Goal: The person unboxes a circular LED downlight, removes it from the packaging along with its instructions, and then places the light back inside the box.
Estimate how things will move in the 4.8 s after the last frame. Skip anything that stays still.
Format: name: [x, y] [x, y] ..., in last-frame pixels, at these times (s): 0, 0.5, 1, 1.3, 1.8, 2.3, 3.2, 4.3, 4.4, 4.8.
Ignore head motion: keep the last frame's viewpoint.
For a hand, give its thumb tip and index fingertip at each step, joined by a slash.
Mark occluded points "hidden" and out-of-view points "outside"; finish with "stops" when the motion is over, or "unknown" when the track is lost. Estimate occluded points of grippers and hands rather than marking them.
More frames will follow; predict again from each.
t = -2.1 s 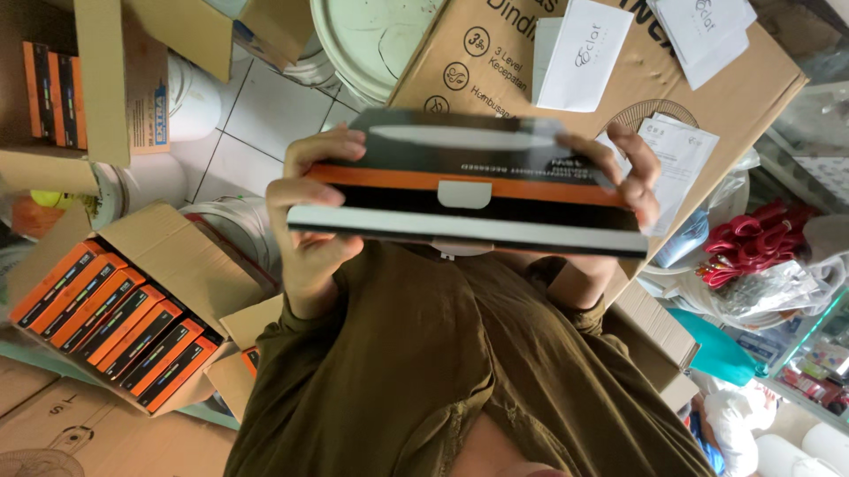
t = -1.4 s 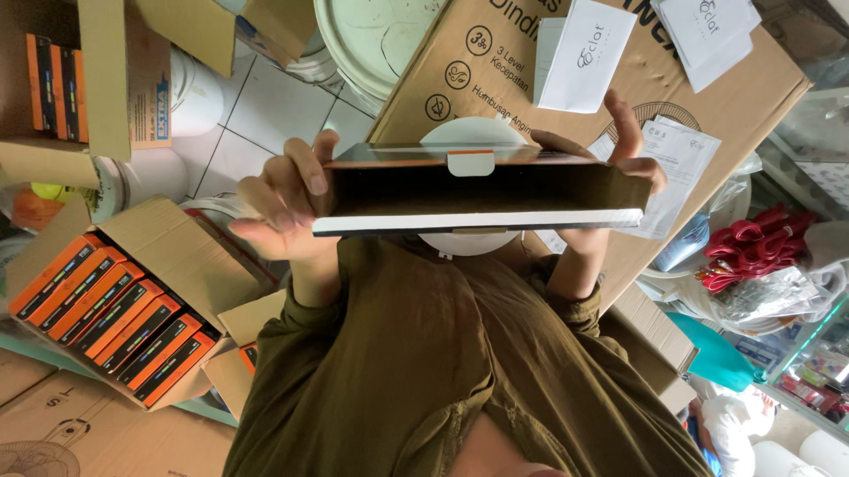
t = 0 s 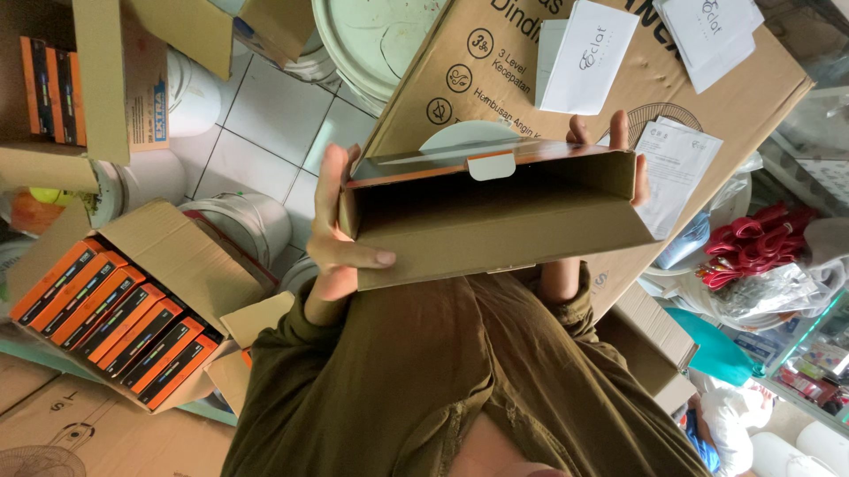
black and orange LED downlight box: [494, 209] [488, 204] [487, 182] [493, 178] [462, 175] [380, 97] [388, 90] [373, 92] [383, 95] [409, 105]
round white LED downlight: [474, 136] [474, 136] [474, 136] [474, 136] [474, 136] [471, 192] [511, 182] [507, 182] [511, 182] [492, 163]
left hand: [317, 294]/[391, 258] [384, 273]/[390, 246] [420, 240]/[367, 164] [428, 224]/[365, 148] [378, 218]/[330, 188] [347, 171]/[284, 179] [384, 168]/[373, 175] [409, 187]/[407, 181] [416, 196]/[414, 189] [424, 201]/[418, 198]
right hand: [629, 173]/[640, 127] [609, 147]/[593, 114] [633, 189]/[618, 138] [561, 196]/[636, 151] [591, 204]/[644, 143] [505, 169]/[522, 149] [594, 169]/[580, 135] [634, 179]/[606, 161] [631, 179]/[611, 158] [596, 191]/[601, 118]

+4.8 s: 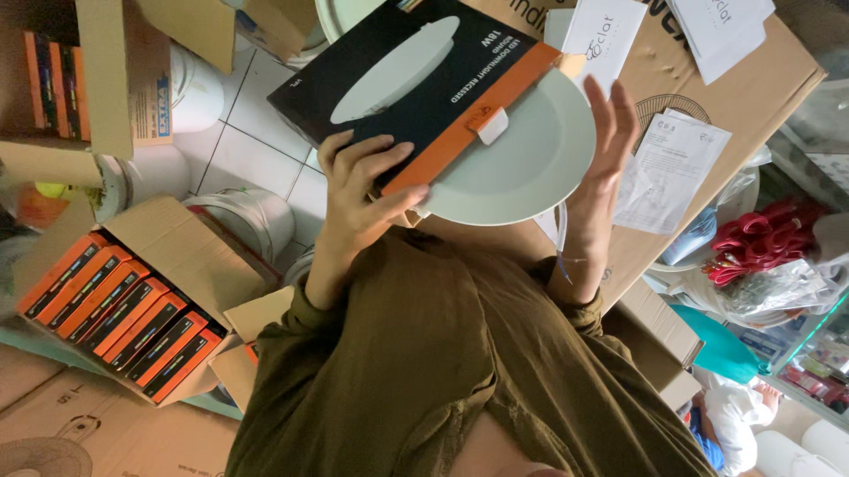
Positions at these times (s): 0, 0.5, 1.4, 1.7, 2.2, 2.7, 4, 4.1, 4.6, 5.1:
black and orange LED downlight box: [418, 93] [446, 125] [485, 139] [484, 136] [491, 133] [502, 130] [500, 118] [500, 118] [483, 130] [478, 142]
round white LED downlight: [504, 152] [466, 171] [474, 153] [478, 144] [480, 145] [483, 153] [477, 161] [515, 160] [473, 147] [460, 168]
left hand: [431, 192]/[426, 188] [425, 210]/[391, 192] [445, 197]/[400, 164] [441, 191]/[387, 156] [451, 190]/[402, 153] [456, 193]/[408, 148] [464, 197]/[422, 158] [465, 195]/[418, 160] [441, 193]/[395, 153] [429, 201]/[383, 175]
right hand: [609, 183]/[615, 108] [552, 140]/[572, 127] [567, 134]/[581, 121] [589, 121]/[592, 106] [522, 145]/[531, 123] [538, 137]/[553, 123] [527, 143]/[506, 146] [594, 125]/[565, 145] [561, 124]/[564, 119] [602, 127]/[605, 115]

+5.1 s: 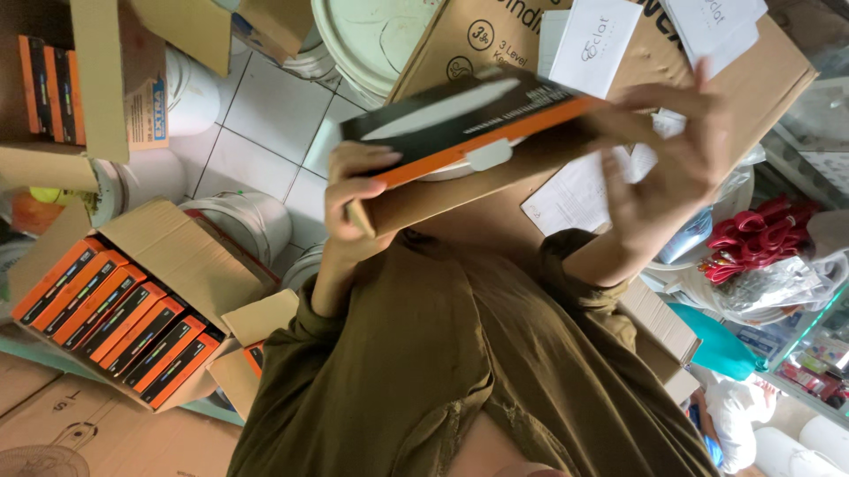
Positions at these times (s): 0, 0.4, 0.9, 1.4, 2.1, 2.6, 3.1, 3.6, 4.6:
black and orange LED downlight box: [471, 143] [407, 97] [430, 112] [472, 119] [461, 123] [457, 120] [476, 124] [473, 120] [471, 143]
round white LED downlight: [454, 171] [438, 158] [415, 139] [458, 149] [458, 160] [438, 158] [451, 156] [450, 152] [453, 134]
folded white Eclat instruction leaflets: [590, 46] [577, 52] [713, 93] [599, 195] [586, 189] [528, 165] [473, 145] [452, 144] hidden
left hand: [425, 205]/[376, 182] [369, 193]/[331, 208] [379, 184]/[307, 183] [423, 188]/[375, 158] [421, 194]/[388, 167] [427, 193]/[386, 159] [433, 189]/[393, 152] [429, 189]/[387, 153] [284, 162]/[362, 110]
right hand: [596, 123]/[599, 111] [536, 85]/[623, 27] [712, 117]/[740, 101] [603, 246]/[630, 197] [592, 268]/[621, 178] [543, 148]/[557, 127] [520, 132]/[522, 125] [484, 154]/[487, 136] [618, 123]/[588, 86]

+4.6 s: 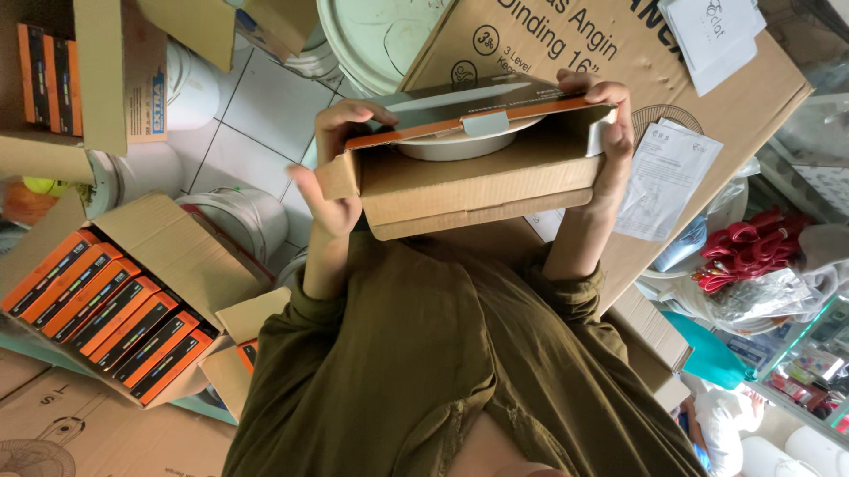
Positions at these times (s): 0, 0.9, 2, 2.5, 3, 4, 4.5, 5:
round white LED downlight: [458, 143] [455, 123] [444, 140] hidden hidden hidden hidden hidden
left hand: [291, 166]/[368, 117] [331, 104]/[353, 102] [379, 176]/[384, 147] [370, 193]/[388, 162] [380, 187]/[390, 174] [401, 151]/[382, 170] [417, 162]/[390, 182] [413, 166]/[385, 186]
right hand: [619, 138]/[590, 101] [605, 153]/[600, 117] [570, 196]/[529, 140] [548, 227]/[508, 166] [582, 167]/[535, 138] [565, 157]/[565, 160] [514, 202]/[527, 170] [513, 195]/[513, 148]

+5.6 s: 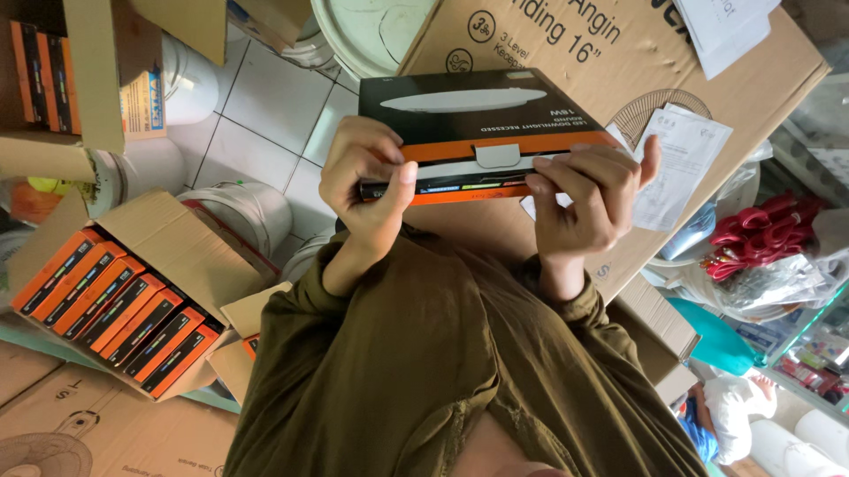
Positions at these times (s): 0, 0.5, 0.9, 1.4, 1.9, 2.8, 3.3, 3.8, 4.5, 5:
black and orange LED downlight box: [478, 139] [481, 135] [486, 131] [493, 134] [478, 132] [453, 134] [455, 127] [452, 150] [317, 146] [184, 343]
left hand: [414, 159]/[386, 183] [411, 156]/[385, 190] [406, 135]/[371, 135] [413, 130]/[377, 122] [373, 76]/[332, 60] [446, 137]/[403, 54] [448, 144]/[401, 60] [432, 183]/[412, 63] [210, 308]/[164, 209] [214, 350]/[146, 348]
right hand: [529, 164]/[545, 165] [552, 137]/[561, 165] [533, 119]/[587, 101] [578, 126]/[604, 119] [540, 192]/[580, 132] [460, 153]/[475, 173] [442, 191]/[468, 181] [523, 136]/[550, 61] [471, 89]/[508, 14] [245, 318]/[172, 291]

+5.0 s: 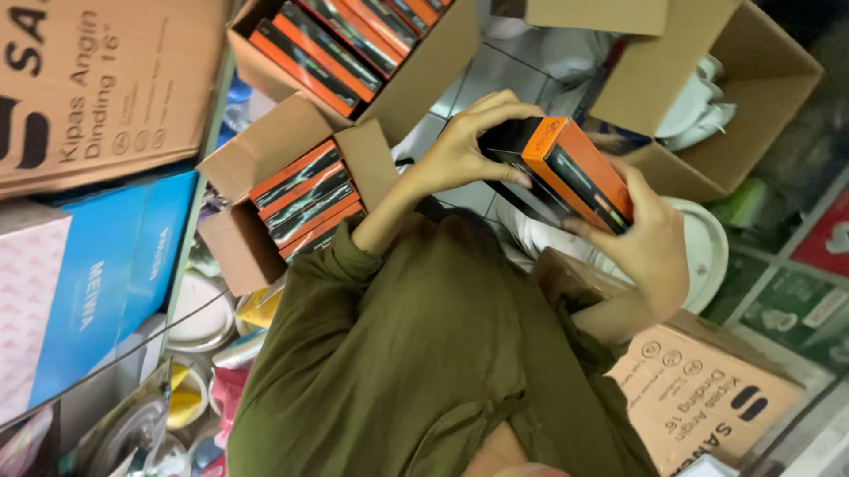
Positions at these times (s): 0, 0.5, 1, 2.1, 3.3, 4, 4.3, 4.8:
black and orange LED downlight box: [560, 179] [534, 33] outside outside outside stops
left hand: [522, 188]/[537, 120] outside outside outside [405, 64]/[377, 42] [627, 150]/[643, 147] [706, 119]/[722, 119] [782, 7]/outside
right hand: [567, 230]/[608, 165] [548, 45]/[581, 8] outside outside [461, 32]/outside [691, 175]/[697, 161] [784, 177]/[805, 162] outside

